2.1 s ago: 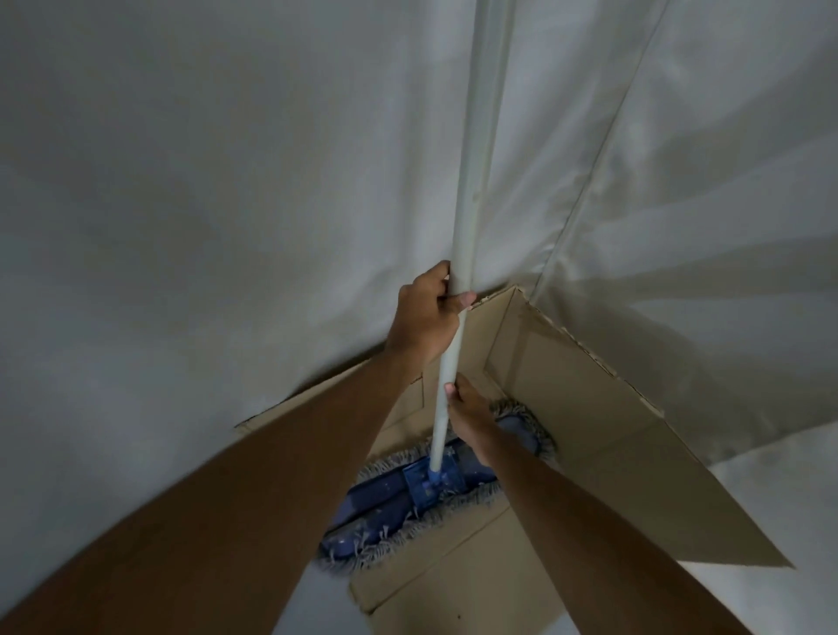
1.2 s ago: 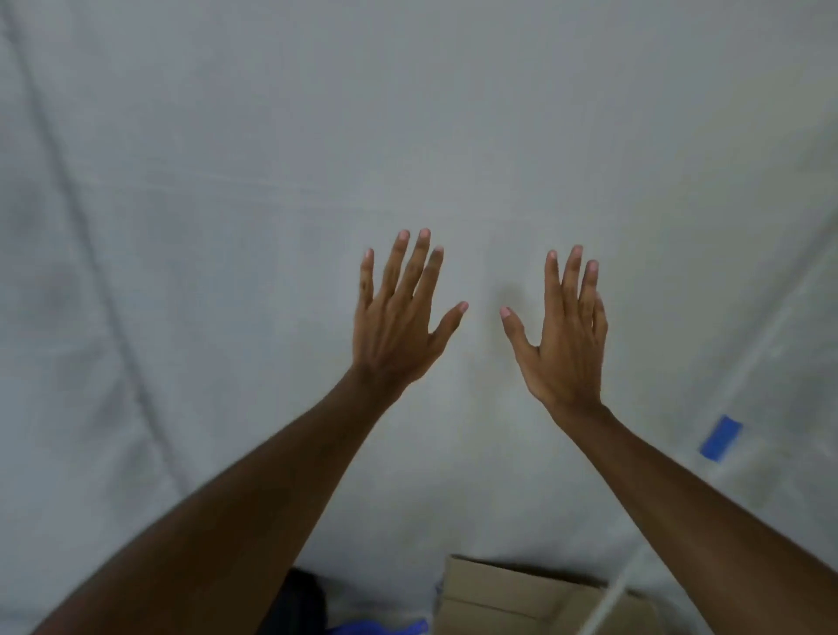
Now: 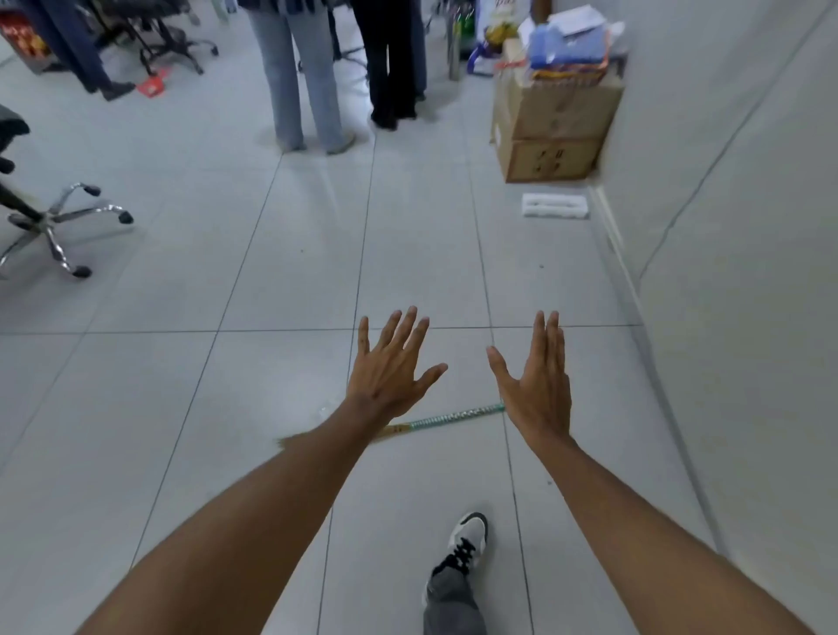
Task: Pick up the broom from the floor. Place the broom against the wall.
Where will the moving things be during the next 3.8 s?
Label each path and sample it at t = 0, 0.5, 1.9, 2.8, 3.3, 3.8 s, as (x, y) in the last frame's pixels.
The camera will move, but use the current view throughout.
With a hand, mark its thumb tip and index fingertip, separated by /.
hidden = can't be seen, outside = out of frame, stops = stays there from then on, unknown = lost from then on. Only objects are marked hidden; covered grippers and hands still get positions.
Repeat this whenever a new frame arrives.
straw broom with green striped handle: (399, 428) (399, 428) hidden hidden outside outside
left hand: (445, 365)/(423, 317) (428, 406)/(419, 392) unknown
right hand: (493, 347)/(547, 310) (449, 389)/(472, 386) unknown

